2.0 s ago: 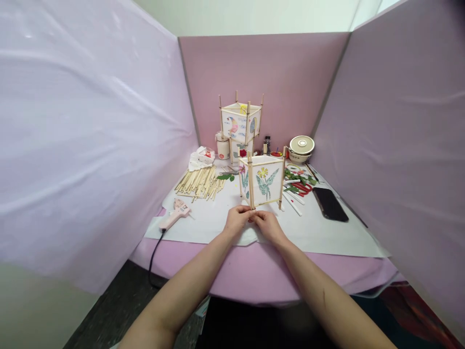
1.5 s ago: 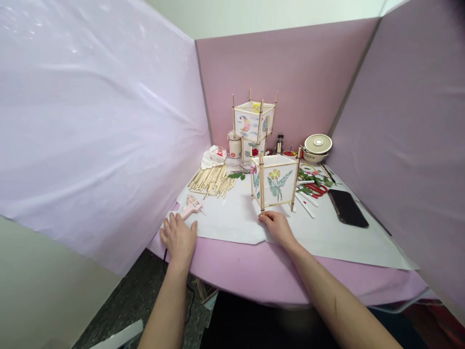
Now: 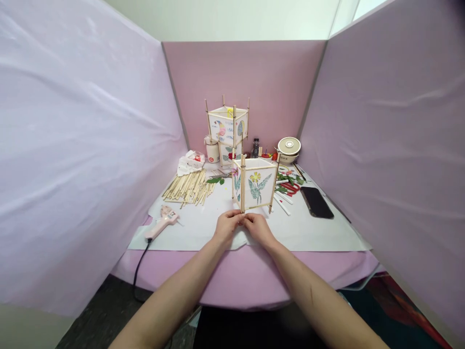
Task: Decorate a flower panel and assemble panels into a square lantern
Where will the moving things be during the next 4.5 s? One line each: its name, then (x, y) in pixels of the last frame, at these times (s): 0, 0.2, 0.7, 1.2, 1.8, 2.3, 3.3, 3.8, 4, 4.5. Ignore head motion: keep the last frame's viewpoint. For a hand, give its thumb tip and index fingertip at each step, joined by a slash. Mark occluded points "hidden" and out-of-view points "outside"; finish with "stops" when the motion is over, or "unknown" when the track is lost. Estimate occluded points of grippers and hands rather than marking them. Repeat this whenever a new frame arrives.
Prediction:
square paper lantern with flower panels: (254, 184) (251, 185) (251, 183) (253, 181) (247, 183) (241, 179) stops
left hand: (246, 215)/(245, 214) (245, 214)/(245, 215) (241, 213)/(241, 212) (236, 201)/(237, 197) (238, 214)/(238, 213) (247, 213)/(247, 216) (248, 210)/(246, 210) stops
right hand: (242, 218)/(238, 224) (242, 218)/(238, 224) (243, 218)/(240, 222) (258, 212)/(256, 214) (258, 211)/(263, 204) (245, 215)/(242, 221) stops

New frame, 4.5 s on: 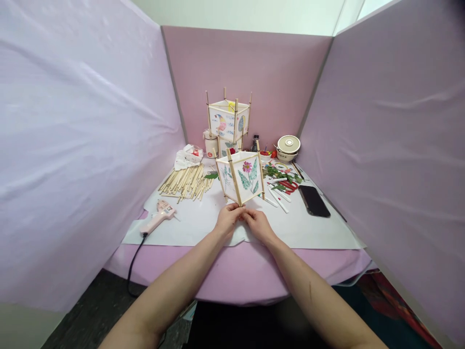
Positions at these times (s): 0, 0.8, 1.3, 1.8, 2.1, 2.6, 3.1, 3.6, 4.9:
square paper lantern with flower panels: (239, 176) (245, 179) (247, 182) (247, 181) (248, 181) (250, 181) (251, 181) (241, 183) (241, 184)
left hand: (247, 208)/(245, 209) (243, 211)/(244, 212) (226, 189)/(224, 191) (230, 154)/(230, 158) (229, 154)/(227, 155) (245, 173)/(242, 173) (246, 173)/(242, 167) (224, 163)/(223, 165) (242, 176)/(243, 176)
right hand: (242, 213)/(238, 218) (245, 213)/(240, 211) (248, 214)/(243, 211) (248, 214)/(243, 212) (249, 214)/(243, 212) (272, 200)/(268, 197) (275, 193)/(273, 191) (263, 165)/(257, 169) (249, 175)/(246, 178)

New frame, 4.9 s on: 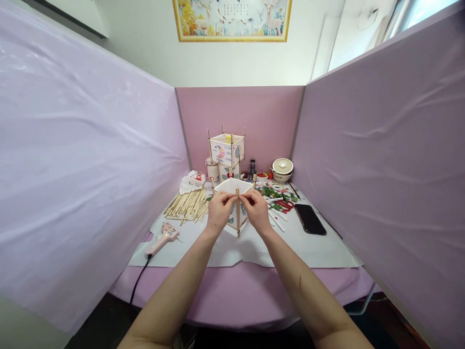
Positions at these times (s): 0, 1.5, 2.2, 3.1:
left hand: (237, 197)/(238, 197) (212, 191)/(213, 188) (228, 208)/(229, 202) (232, 242)/(226, 241)
right hand: (241, 196)/(240, 199) (246, 208)/(242, 206) (236, 203)/(233, 203) (260, 223)/(253, 218)

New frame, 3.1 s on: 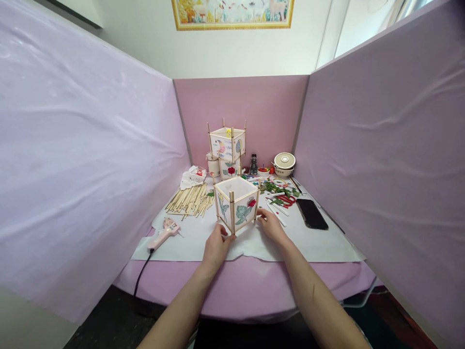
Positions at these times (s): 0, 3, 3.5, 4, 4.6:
square paper lantern with flower panels: (236, 204) (234, 193) (235, 192) (234, 192) (231, 189)
left hand: (233, 237)/(226, 236) (224, 219)/(223, 214) (224, 219)/(222, 214) (224, 218)/(222, 213) (220, 212)/(220, 210)

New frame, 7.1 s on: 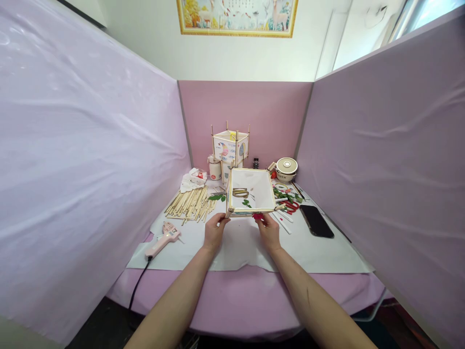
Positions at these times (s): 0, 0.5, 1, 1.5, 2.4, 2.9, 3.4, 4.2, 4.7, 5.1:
square paper lantern with flower panels: (250, 192) (250, 193) (245, 194) (242, 199) (246, 201) (246, 202) (245, 201) stops
thin wooden stick: hidden hidden hidden hidden hidden hidden (184, 205) (247, 178) (247, 183) (247, 183)
left hand: (228, 219)/(229, 219) (228, 219)/(228, 219) (228, 220)/(228, 222) (230, 227)/(229, 227) (232, 229)/(230, 230) unknown

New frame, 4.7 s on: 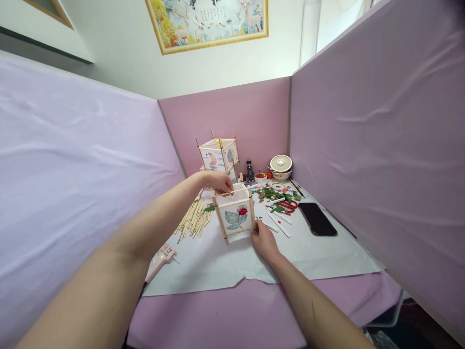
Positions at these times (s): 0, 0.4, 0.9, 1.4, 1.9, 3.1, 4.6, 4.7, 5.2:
left hand: (228, 195)/(230, 196) (228, 195)/(230, 197) (231, 195)/(233, 195) (232, 195)/(233, 196) (205, 181)/(208, 177) (218, 188)/(218, 184) (214, 189)/(216, 188) (215, 191)/(216, 190) (217, 192)/(217, 192)
right hand: (256, 233)/(251, 226) (256, 234)/(251, 226) (256, 233)/(251, 225) (256, 234)/(251, 225) (257, 233)/(255, 219) (240, 182)/(237, 179) (234, 182)/(237, 182) stops

